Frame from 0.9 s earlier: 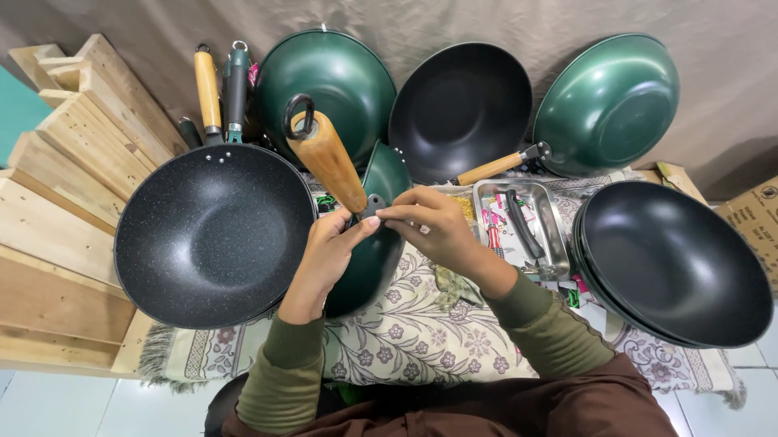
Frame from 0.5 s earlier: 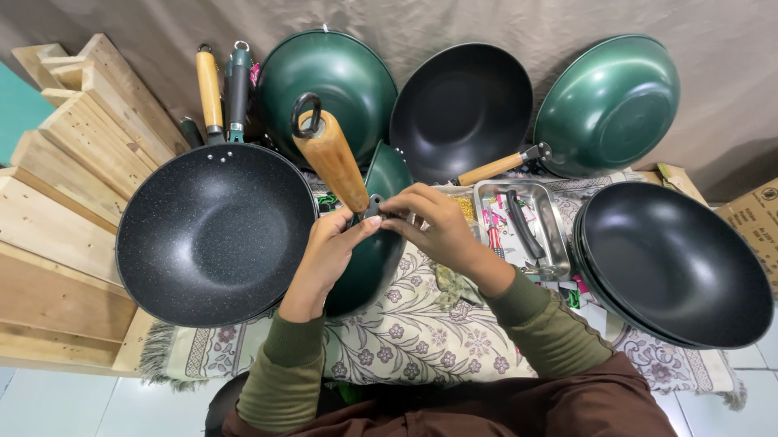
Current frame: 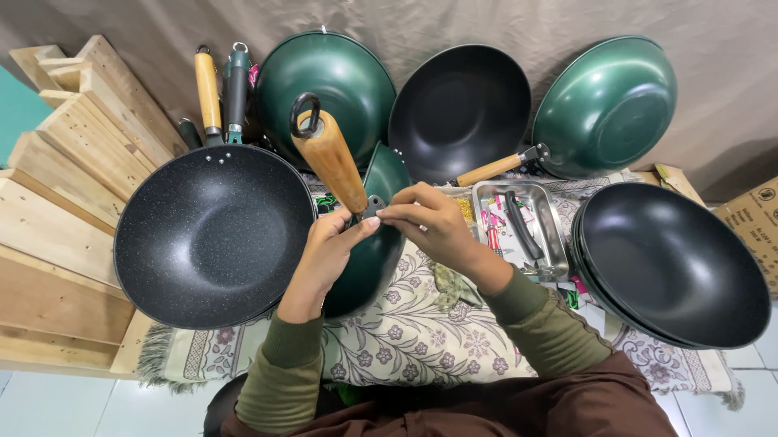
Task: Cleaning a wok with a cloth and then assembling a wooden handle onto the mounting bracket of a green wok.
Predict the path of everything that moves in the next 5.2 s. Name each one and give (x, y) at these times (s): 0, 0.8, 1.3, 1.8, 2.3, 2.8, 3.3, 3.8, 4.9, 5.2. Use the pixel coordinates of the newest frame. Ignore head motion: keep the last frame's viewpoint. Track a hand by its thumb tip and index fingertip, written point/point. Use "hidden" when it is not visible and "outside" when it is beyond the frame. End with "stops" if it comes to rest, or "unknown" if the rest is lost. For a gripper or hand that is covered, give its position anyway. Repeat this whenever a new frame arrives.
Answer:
wooden handle with black loop: (332, 160) (328, 160) (336, 163) (341, 163) (357, 169) (363, 170) (360, 169) (359, 165) (371, 169) (368, 167)
left hand: (388, 213)/(367, 240) (389, 211)/(367, 239) (386, 213)/(369, 238) (384, 211)/(364, 239) (391, 214)/(380, 233) (392, 214)/(385, 232) (386, 212)/(387, 226) (376, 219)/(376, 232) (385, 220)/(387, 226) (385, 218)/(387, 224)

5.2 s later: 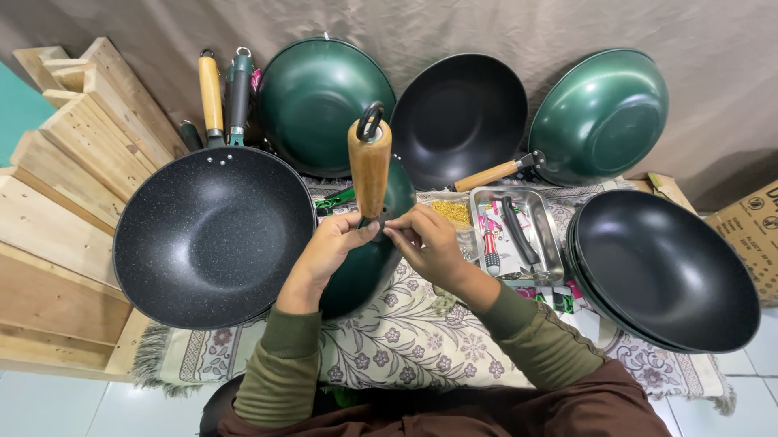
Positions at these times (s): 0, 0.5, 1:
green wok: (366, 248) (368, 265) (377, 256)
wooden handle with black loop: (370, 169) (396, 195) (397, 195)
left hand: (386, 218)/(387, 225) (403, 241)/(400, 248) (387, 235)/(383, 247)

